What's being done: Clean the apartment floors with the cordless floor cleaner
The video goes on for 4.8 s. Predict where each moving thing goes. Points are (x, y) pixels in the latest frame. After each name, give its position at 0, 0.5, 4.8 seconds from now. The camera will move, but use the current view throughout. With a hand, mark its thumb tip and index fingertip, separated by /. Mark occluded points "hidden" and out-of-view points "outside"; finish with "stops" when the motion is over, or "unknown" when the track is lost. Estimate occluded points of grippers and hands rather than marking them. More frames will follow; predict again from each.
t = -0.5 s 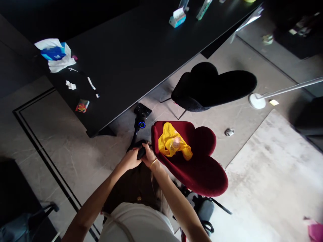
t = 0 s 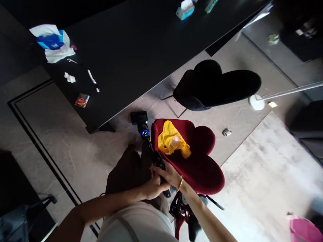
black cordless floor cleaner: (147, 140) (148, 127) (224, 52)
left hand: (171, 185)/(172, 173) (176, 164)/(180, 162) (227, 63)/(218, 67)
right hand: (154, 168)/(154, 166) (160, 154)/(161, 151) (237, 82)/(230, 88)

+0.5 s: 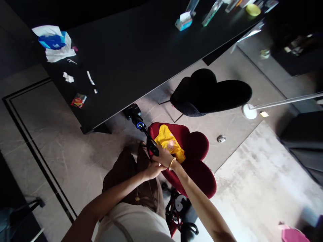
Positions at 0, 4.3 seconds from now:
black cordless floor cleaner: (142, 129) (218, 63)
left hand: (168, 167)/(171, 165) (220, 73)/(212, 77)
right hand: (153, 157)/(153, 153) (229, 91)/(223, 97)

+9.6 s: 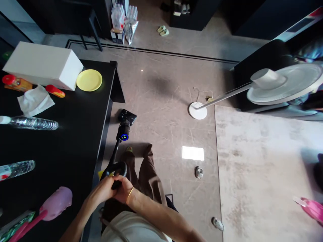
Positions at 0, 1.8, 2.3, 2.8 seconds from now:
black cordless floor cleaner: (122, 141) (203, 55) (232, 37) (260, 25)
left hand: (115, 190)/(119, 184) (193, 71)/(193, 70) (218, 47)/(218, 49) (243, 31)/(243, 35)
right hand: (114, 179)/(110, 178) (197, 63)/(195, 63) (222, 43)/(222, 43) (251, 28)/(251, 27)

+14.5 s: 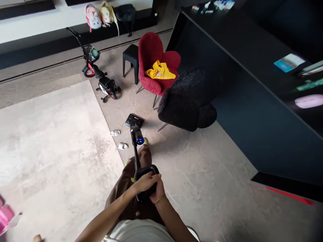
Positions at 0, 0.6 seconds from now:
black cordless floor cleaner: (138, 148) (144, 121)
right hand: (153, 175)/(150, 180) (141, 139)/(144, 142)

